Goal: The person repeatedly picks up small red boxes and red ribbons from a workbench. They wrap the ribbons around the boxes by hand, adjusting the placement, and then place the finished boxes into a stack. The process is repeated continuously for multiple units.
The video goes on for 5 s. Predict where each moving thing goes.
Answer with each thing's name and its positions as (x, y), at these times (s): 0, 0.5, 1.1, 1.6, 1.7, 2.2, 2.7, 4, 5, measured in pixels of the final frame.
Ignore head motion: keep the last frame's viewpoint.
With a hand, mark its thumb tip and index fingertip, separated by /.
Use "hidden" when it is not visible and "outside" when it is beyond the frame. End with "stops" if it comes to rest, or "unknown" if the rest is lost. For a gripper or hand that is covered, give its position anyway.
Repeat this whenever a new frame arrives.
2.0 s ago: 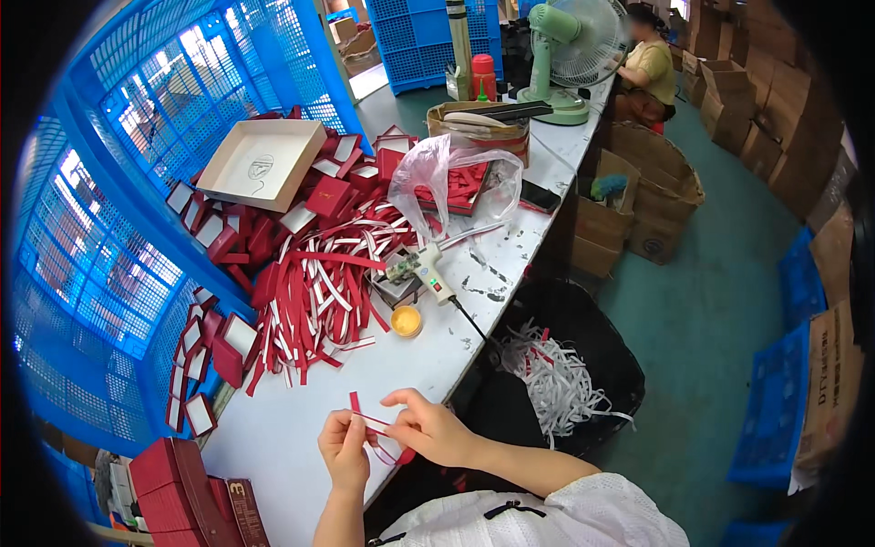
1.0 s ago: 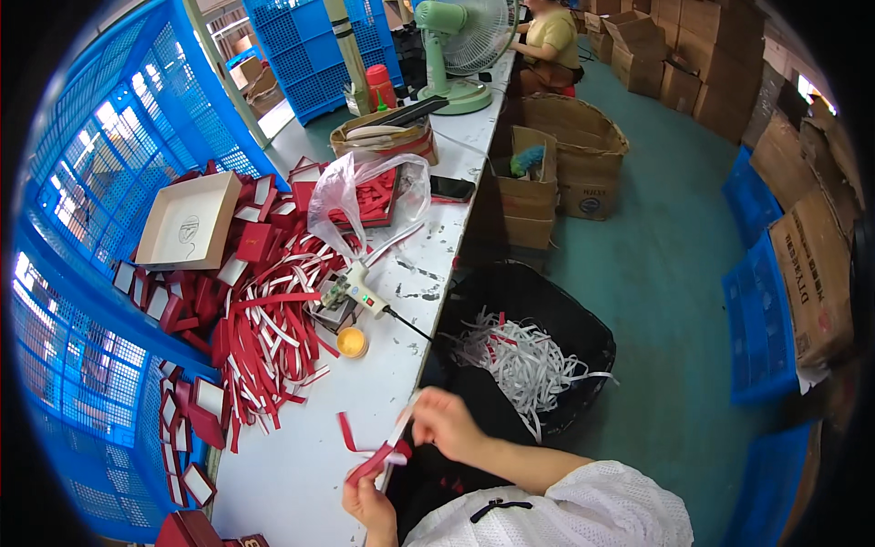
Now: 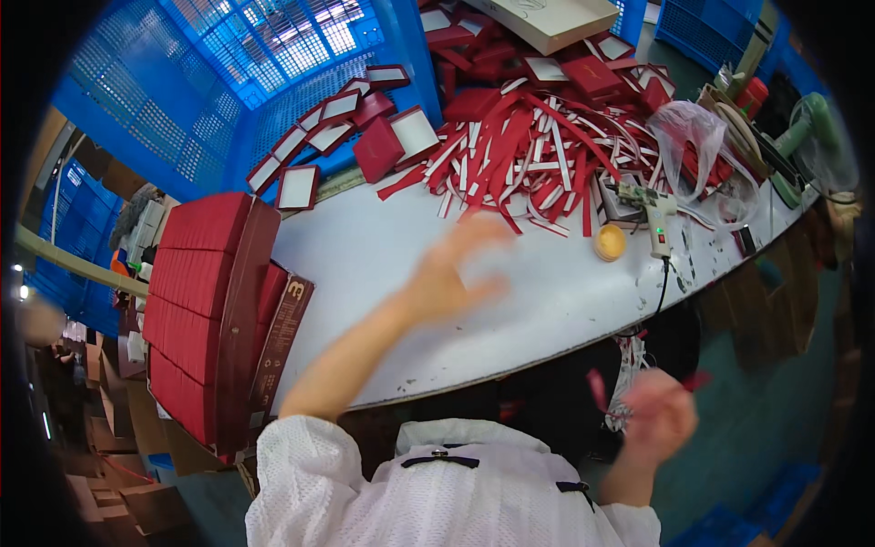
red jewelry box lid: (377, 150) (382, 166) (559, 274) (529, 285) (528, 288) (532, 300) (524, 285) (536, 295) (537, 284)
red ribbon strip: (648, 399) (606, 360) (633, 291) (556, 348) (553, 348) (550, 349) (545, 336) (561, 322) (556, 330)
left hand: (502, 279)/(507, 244) (400, 200)/(364, 149) (509, 338)/(498, 234) (477, 282)/(513, 268) (484, 288)/(516, 274) (503, 310)/(519, 291) (512, 299)/(512, 274) (462, 272)/(503, 270) (499, 285)/(521, 267)
right hand: (648, 403)/(652, 402) (607, 361)/(600, 365) (608, 293)/(619, 287) (574, 364)/(578, 375) (568, 359)/(574, 370) (563, 367)/(579, 379) (570, 346)/(580, 355) (604, 328)/(603, 308) (580, 346)/(582, 326)

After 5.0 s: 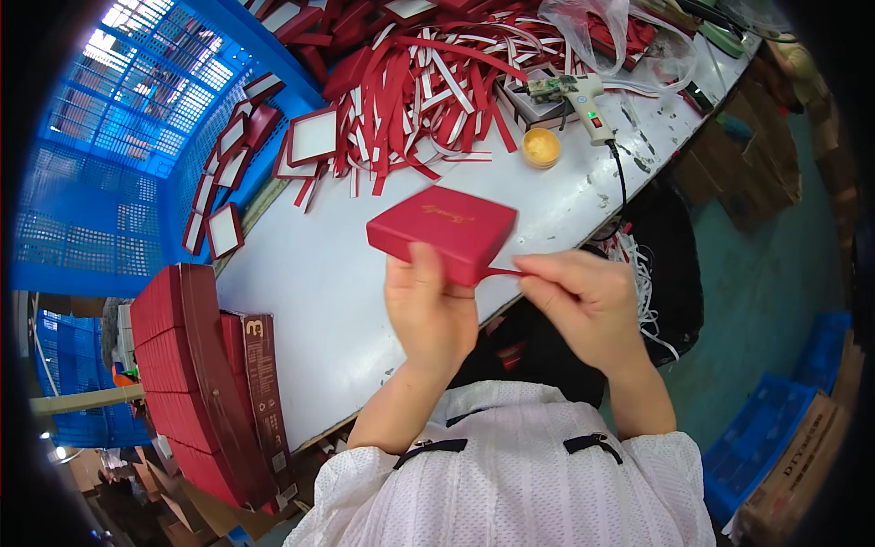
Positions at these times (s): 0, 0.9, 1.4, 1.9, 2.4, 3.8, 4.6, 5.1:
red jewelry box lid: (442, 231) (490, 269) (487, 294) (437, 290) (436, 347) hidden hidden hidden
red ribbon strip: (495, 272) (534, 279) (521, 295) (437, 290) (445, 354) hidden hidden hidden
red ribbon strip: hidden hidden hidden hidden hidden (453, 311) (509, 299) (474, 284)
left hand: (407, 247)/(430, 217) (446, 244)/(495, 228) (454, 259)/(503, 246) (475, 354)/(420, 235) (419, 347)/(410, 341) (356, 276)/(378, 273) (426, 259)/(435, 273) (481, 294)/(497, 298)
right hand: (533, 280)/(526, 257) (547, 288)/(561, 254) (514, 332)/(545, 235) (440, 313)/(445, 255) (439, 168)/(419, 158) (492, 335)/(471, 325) (565, 326)/(552, 315) (503, 300)/(493, 278)

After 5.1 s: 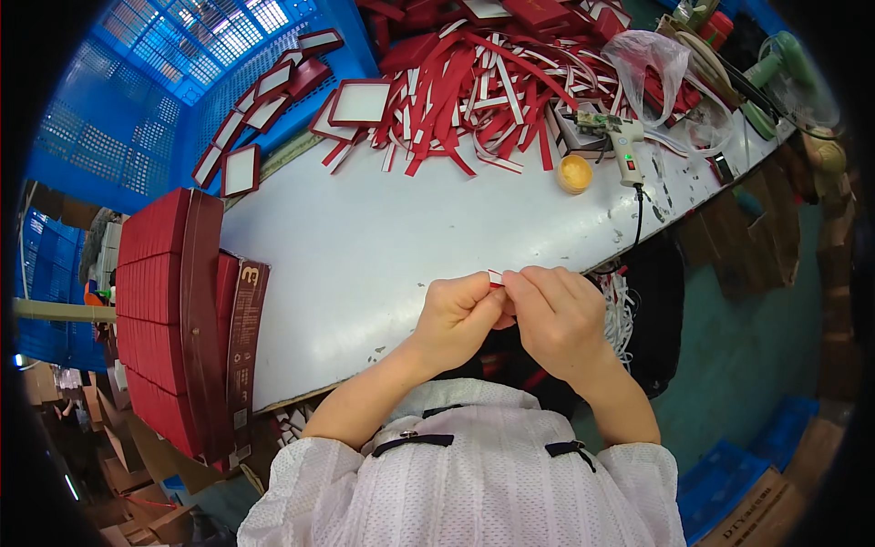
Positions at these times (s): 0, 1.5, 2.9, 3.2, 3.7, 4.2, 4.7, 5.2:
red jewelry box lid: (360, 103) (360, 103) (363, 102) (390, 102) (470, 237) (499, 272) (495, 271) (490, 260)
red ribbon strip: (496, 280) (532, 319) (696, 373) (679, 333) (568, 292) (530, 316) (527, 317) (523, 308)
left hand: (500, 291)/(512, 299) (516, 321)/(521, 321) (347, 123)/(346, 108) (352, 110)/(373, 107) (467, 263)/(468, 222) (503, 325)/(522, 277) (508, 295)/(514, 277) (477, 277)/(495, 252)
right hand: (519, 301)/(518, 277) (545, 320)/(550, 318) (781, 362)/(773, 356) (720, 305)/(704, 307) (568, 297)/(563, 303) (546, 327)/(560, 343) (545, 331)/(555, 343) (553, 315)/(562, 315)

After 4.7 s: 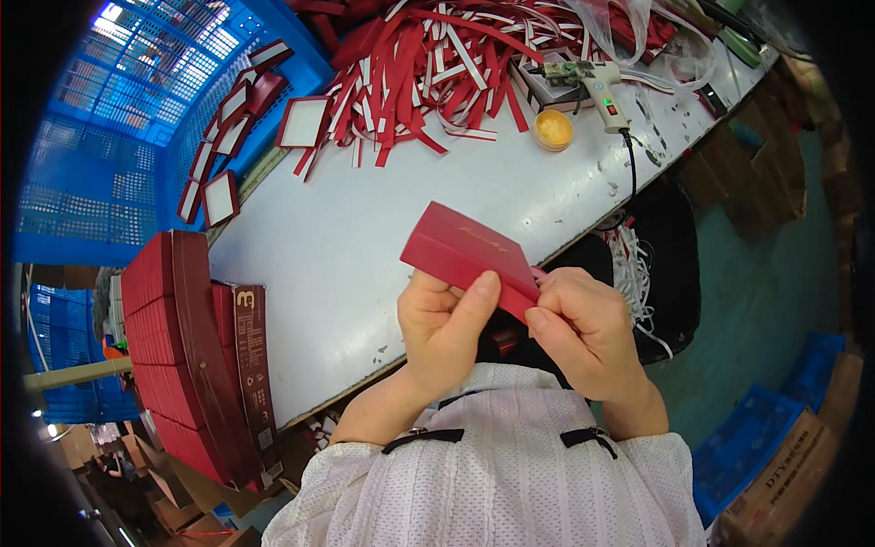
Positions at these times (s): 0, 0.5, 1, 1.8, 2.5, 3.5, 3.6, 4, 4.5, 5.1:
red jewelry box lid: (469, 254) (462, 243) (448, 250) (466, 236) (471, 221) (497, 263) (501, 272) (465, 270) (422, 256) (424, 222)
red ribbon strip: (513, 299) (506, 291) (487, 276) (501, 264) (501, 258) (539, 273) (538, 281) (505, 266) (452, 274) (456, 225)
left hand: (487, 278)/(490, 257) (449, 265)/(465, 233) (372, 259)/(389, 237) (392, 241)/(430, 220) (400, 223)/(437, 205) (463, 236)/(510, 223) (464, 240)/(511, 228) (405, 251)/(453, 228) (418, 315)/(410, 312) (469, 262)/(441, 251)
right hand: (536, 312)/(550, 323) (546, 291)/(556, 289) (561, 258)/(556, 240) (568, 255)/(564, 233) (581, 257)/(577, 233) (556, 276)/(576, 247) (554, 278)/(588, 243) (506, 279)/(496, 289) (437, 175)/(439, 149) (471, 173)/(474, 173)

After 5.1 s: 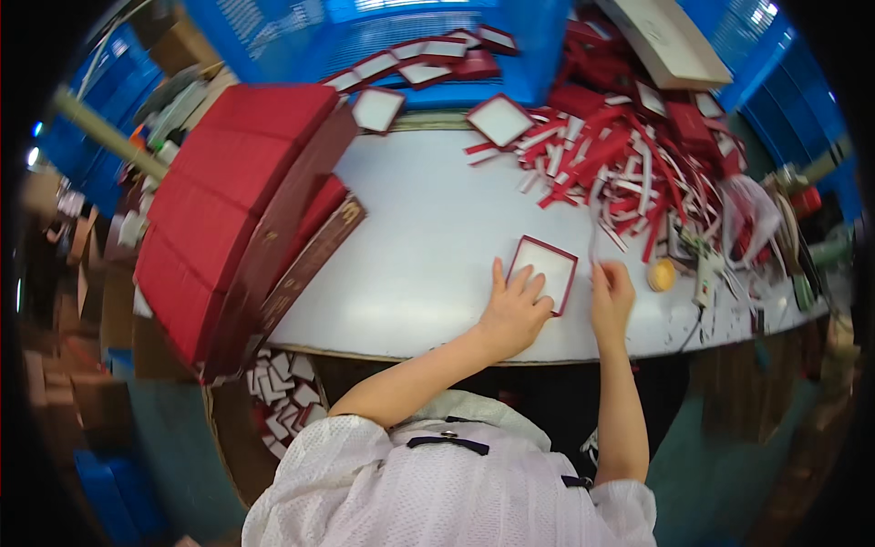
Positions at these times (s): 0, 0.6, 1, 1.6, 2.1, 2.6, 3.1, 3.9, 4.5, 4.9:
red jewelry box lid: (543, 273) (287, 234) (147, 227) hidden hidden hidden hidden hidden hidden hidden
red ribbon strip: (563, 294) (302, 275) (149, 232) hidden hidden hidden hidden hidden hidden hidden
red ribbon strip: (595, 242) (581, 309) (626, 367) (572, 352) (671, 378) (645, 429) (629, 380) (609, 374) (544, 341) (623, 383)
white backing paper strip: (595, 242) (576, 307) (602, 374) (570, 342) (670, 379) (710, 402) (630, 371) (610, 372) (600, 386) hidden
left hand: (550, 326)/(539, 303) (243, 310)/(241, 299) (124, 241)/(138, 238) (478, 322)/(485, 303) (650, 364)/(649, 363) (556, 426)/(568, 433) (631, 365)/(629, 369) (599, 375)/(596, 376) (441, 254)/(462, 260) (625, 378)/(630, 384)
right hand: (599, 267)/(599, 268) (653, 330)/(665, 337) (677, 352)/(676, 348) (589, 354)/(603, 319) (637, 416)/(641, 407) (704, 425)/(698, 416) (629, 406)/(612, 410) (618, 392)/(623, 390) (643, 429)/(646, 423) (661, 413)/(681, 400)

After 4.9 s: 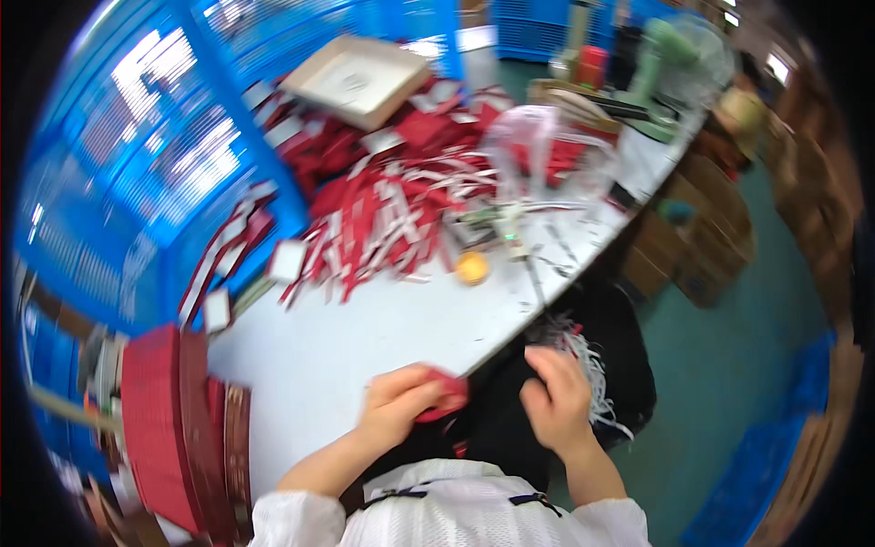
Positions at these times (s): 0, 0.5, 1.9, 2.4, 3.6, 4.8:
red jewelry box lid: (287, 260) (287, 258) (481, 365) (514, 383) (424, 376) (435, 377)
red ribbon strip: (443, 392) (577, 421) (575, 372) (618, 384) (453, 415) (474, 398)
left hand: (439, 389)/(454, 388) (316, 268)/(311, 261) (418, 399)/(473, 347) (477, 442)/(493, 384) (428, 399)/(422, 372) (356, 366)/(389, 354)
right hand: (527, 380)/(536, 354) (666, 384)/(638, 411) (552, 384)/(554, 365) (580, 405)/(595, 391) (467, 421)/(480, 432) (499, 399)/(493, 376)

